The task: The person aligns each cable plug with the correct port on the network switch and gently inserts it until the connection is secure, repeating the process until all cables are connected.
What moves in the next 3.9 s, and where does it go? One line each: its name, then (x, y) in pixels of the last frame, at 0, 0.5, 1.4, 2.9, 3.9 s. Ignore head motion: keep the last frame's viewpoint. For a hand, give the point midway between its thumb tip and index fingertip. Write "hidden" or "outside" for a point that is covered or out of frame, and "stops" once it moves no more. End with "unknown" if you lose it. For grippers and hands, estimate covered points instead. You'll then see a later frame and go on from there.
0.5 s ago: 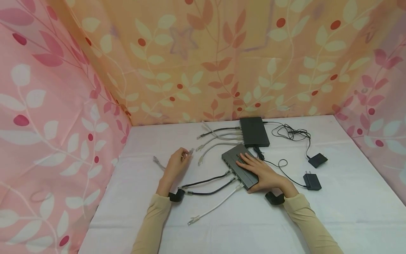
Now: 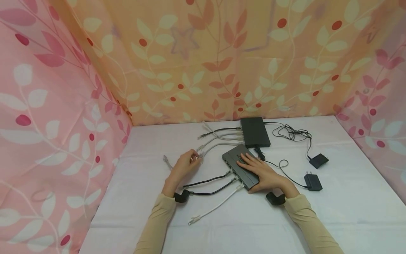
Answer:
gray ethernet cable: (173, 169) (181, 170) (191, 170) (194, 171) (195, 172)
left hand: (198, 159) (210, 167) (220, 169) (222, 168) (224, 168)

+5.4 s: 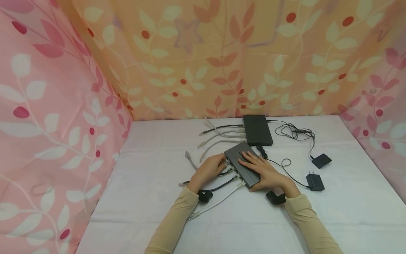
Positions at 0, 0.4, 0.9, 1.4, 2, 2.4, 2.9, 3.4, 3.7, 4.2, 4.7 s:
gray ethernet cable: (197, 169) (197, 168) (197, 167) (197, 167) (198, 164) (198, 161) (199, 159) (200, 154) stops
left hand: (226, 166) (226, 165) (226, 165) (226, 165) (224, 164) (223, 163) (223, 161) (223, 157) (223, 156) (223, 156) (220, 158)
right hand: (244, 177) (244, 177) (244, 177) (243, 177) (240, 178) (237, 179) (235, 179) (232, 176) stops

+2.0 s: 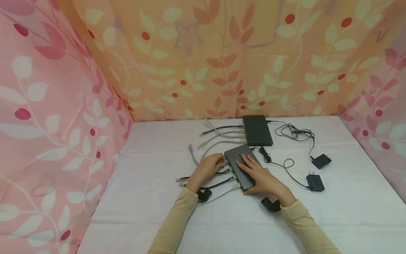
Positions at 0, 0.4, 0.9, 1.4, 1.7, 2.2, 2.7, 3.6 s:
gray ethernet cable: (198, 164) (198, 162) (199, 159) (200, 154) (200, 152) (201, 154) (200, 153) (203, 159)
left hand: (224, 164) (223, 163) (224, 161) (223, 158) (223, 156) (223, 156) (220, 159) (201, 157)
right hand: (240, 179) (237, 180) (235, 179) (232, 177) stops

